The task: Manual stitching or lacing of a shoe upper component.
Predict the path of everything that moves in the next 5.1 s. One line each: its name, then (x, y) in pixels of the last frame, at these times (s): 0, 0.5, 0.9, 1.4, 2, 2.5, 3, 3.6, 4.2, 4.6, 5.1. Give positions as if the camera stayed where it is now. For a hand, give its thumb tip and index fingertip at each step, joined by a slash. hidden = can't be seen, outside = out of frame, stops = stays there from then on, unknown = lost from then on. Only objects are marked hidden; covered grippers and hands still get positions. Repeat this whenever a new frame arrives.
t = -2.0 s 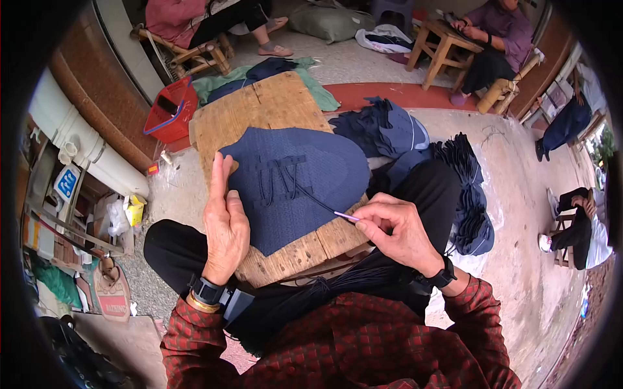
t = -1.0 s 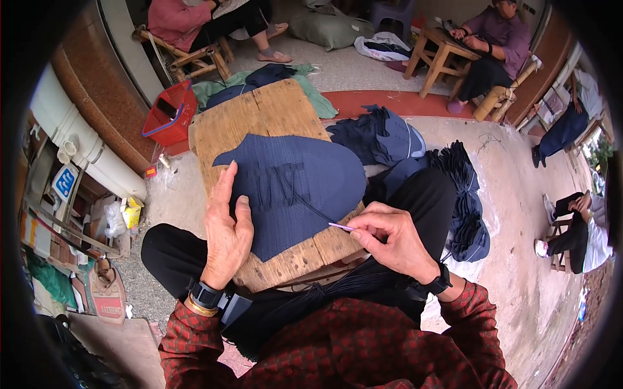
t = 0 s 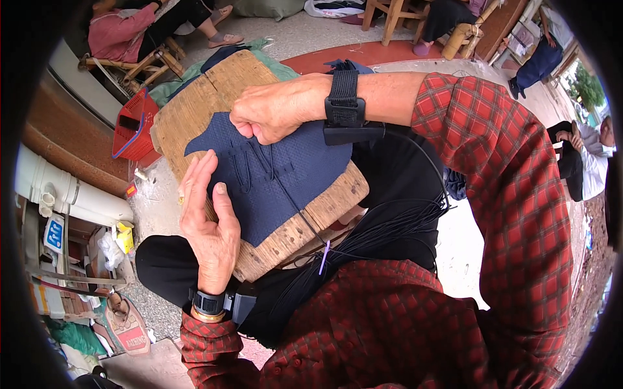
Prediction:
navy fabric shoe upper: (268, 173) (261, 173) (261, 172) (260, 161) (265, 159) (264, 160) (266, 156) stops
purple plastic lacing needle: (324, 258) (325, 254) (344, 285) hidden (236, 154) stops
black lace cord: (287, 194) (287, 198) (291, 199) (256, 201) (269, 189) (271, 189) (270, 182) (268, 177) (264, 167) (263, 175) (261, 128)
left hand: (218, 185)/(214, 158) (322, 276)/(307, 247) (324, 297)/(338, 279) (158, 380)/(129, 349) (237, 163)/(238, 136) stops
right hand: (259, 135)/(251, 131) (259, 135)/(250, 128) (262, 136)/(255, 131) (266, 127)/(257, 124) (268, 123)/(260, 112) (271, 126)/(262, 117) (272, 119)/(272, 109) (280, 97)/(285, 94) (273, 98)/(264, 89) (261, 131)/(246, 126) (304, 78)/(291, 73)

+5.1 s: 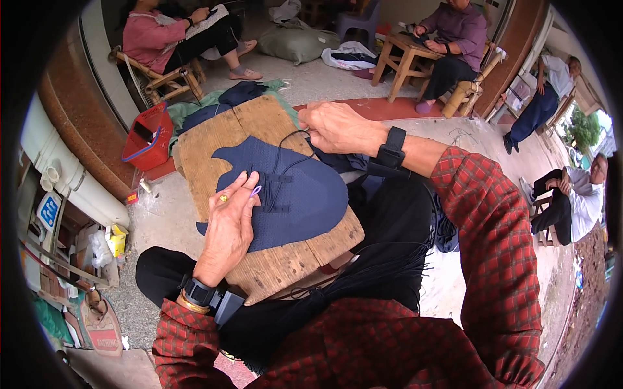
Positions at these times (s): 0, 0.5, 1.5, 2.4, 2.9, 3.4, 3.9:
navy fabric shoe upper: (279, 194) (282, 193) (290, 181) stops
purple plastic lacing needle: (255, 193) (254, 191) (302, 170) (290, 165) (290, 168) (291, 172) (301, 182)
black lace cord: (275, 170) (277, 170) (308, 206) (306, 161) (303, 165) stops
left hand: (251, 201)/(256, 176) (251, 199)/(258, 177) (311, 181)/(316, 169) (300, 178)/(301, 163) (298, 184)/(300, 170) (299, 187)/(301, 171) (303, 192)/(304, 179)
right hand: (319, 131)/(308, 126) (300, 135)/(298, 130) (301, 232)/(315, 237) (319, 172)/(324, 183) (317, 173)/(326, 185) (317, 173)/(333, 187) (315, 176)/(330, 190)

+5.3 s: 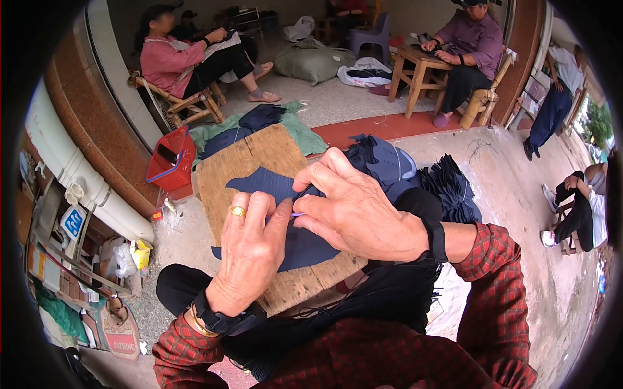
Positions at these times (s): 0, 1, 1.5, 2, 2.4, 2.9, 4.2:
navy fabric shoe upper: (284, 212) (284, 212) (284, 212) (299, 233) (289, 219) (285, 217) (284, 222)
purple plastic lacing needle: (298, 215) (321, 143) (327, 148) (358, 170) (352, 169) (311, 230) (302, 227)
black lace cord: (295, 197) (306, 165) (324, 193) (329, 208) (314, 193) (291, 212) (292, 228)
left hand: (282, 222)/(285, 201) (302, 200)/(298, 190) (327, 235)/(324, 241) (274, 230)/(277, 207) (281, 238)/(262, 201) (297, 250)/(272, 213) (289, 253)/(275, 216)
right hand: (308, 226)/(306, 210) (329, 161)/(316, 167) (323, 160)/(318, 163) (359, 181)/(355, 174) (360, 174)/(358, 165) (324, 236)/(326, 233) (308, 234)/(314, 227)

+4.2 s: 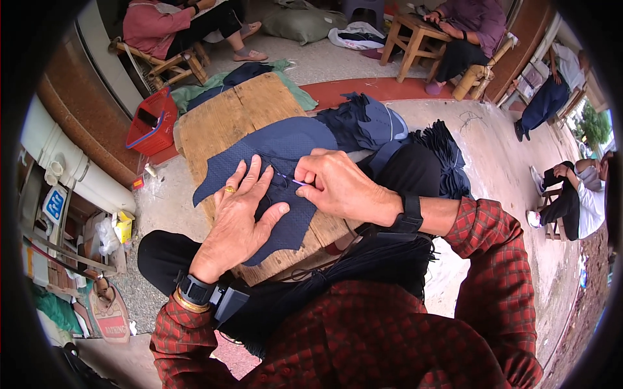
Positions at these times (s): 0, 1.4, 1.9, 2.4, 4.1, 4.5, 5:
navy fabric shoe upper: (275, 175) (285, 179) (277, 187) (274, 188) (286, 183) stops
purple plastic lacing needle: (295, 181) (286, 184) (287, 184) (278, 149) (296, 165) (281, 162) (240, 99)
black lace cord: (283, 182) (293, 222) (300, 214) (286, 186) (292, 186) (281, 189) (242, 140)
left hand: (280, 209)/(265, 169) (254, 221)/(288, 204) (254, 221)/(288, 204) (254, 219)/(287, 200) (262, 226)/(293, 209) (261, 226)/(293, 208) (263, 226)/(299, 210)
right hand: (301, 189)/(308, 180) (281, 173)/(297, 170) (277, 169)/(292, 174) (274, 132)/(282, 140) (297, 179)/(311, 179) (285, 176)/(302, 186) (240, 109)/(237, 123)

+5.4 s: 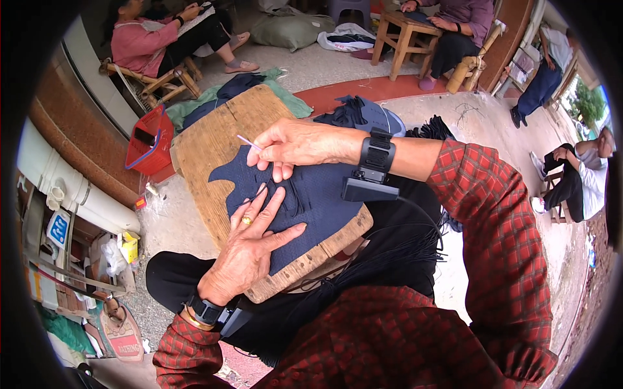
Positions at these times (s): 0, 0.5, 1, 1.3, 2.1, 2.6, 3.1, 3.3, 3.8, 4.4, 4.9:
navy fabric shoe upper: (290, 199) (285, 206) (284, 207) (285, 205) (286, 199) (282, 197) (280, 197) (278, 196) (273, 198) (279, 209) (289, 207)
purple plastic lacing needle: (251, 144) (295, 151) (284, 158) (316, 211) (351, 208) (309, 213) (289, 209) (282, 209) (271, 211) (257, 190) (262, 179)
black lace cord: (284, 190) (286, 203) (280, 205) (290, 219) (322, 238) (305, 229) (298, 227) (299, 226) (307, 228) (304, 216) (292, 216)
left hand: (263, 242)/(298, 225) (270, 240)/(246, 200) (279, 245)/(247, 204) unknown
right hand: (253, 157)/(251, 168) (296, 168)/(288, 175) (296, 168)/(283, 166) (322, 218)/(318, 213) (351, 221)/(342, 223) (327, 218)/(321, 215) (305, 214)/(309, 206) (298, 212)/(302, 205) (286, 215)/(291, 204) (262, 190)/(278, 191) (256, 180)/(269, 190)

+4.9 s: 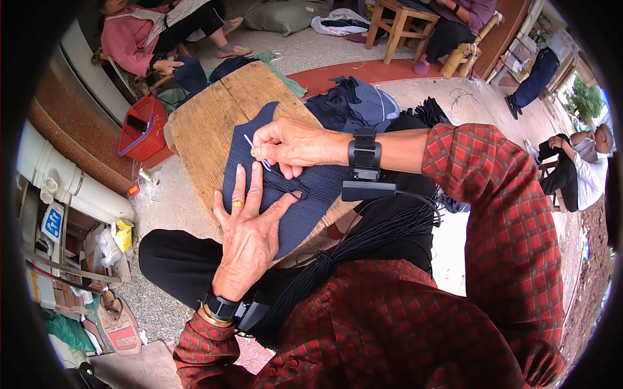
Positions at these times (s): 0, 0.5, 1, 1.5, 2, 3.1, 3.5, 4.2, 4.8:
navy fabric shoe upper: (284, 180) (283, 178) (281, 175) (302, 191) (292, 165) (292, 165) (288, 165) (286, 162) (289, 166)
purple plastic lacing needle: (257, 152) (252, 111) (233, 119) (232, 153) (310, 205) (310, 191) (305, 185) (285, 179) (273, 180)
black lace cord: (288, 189) (276, 162) (272, 165) (286, 183) (292, 163) (299, 171) (292, 174) (286, 170) (284, 181)
right hand: (251, 152)/(264, 163) (247, 99)/(248, 117) (238, 131)/(239, 135) (244, 159)/(248, 159) (327, 205)/(321, 199) (322, 195)/(323, 193) (319, 191)/(322, 184) (308, 186)/(310, 175) (283, 180)/(289, 170)

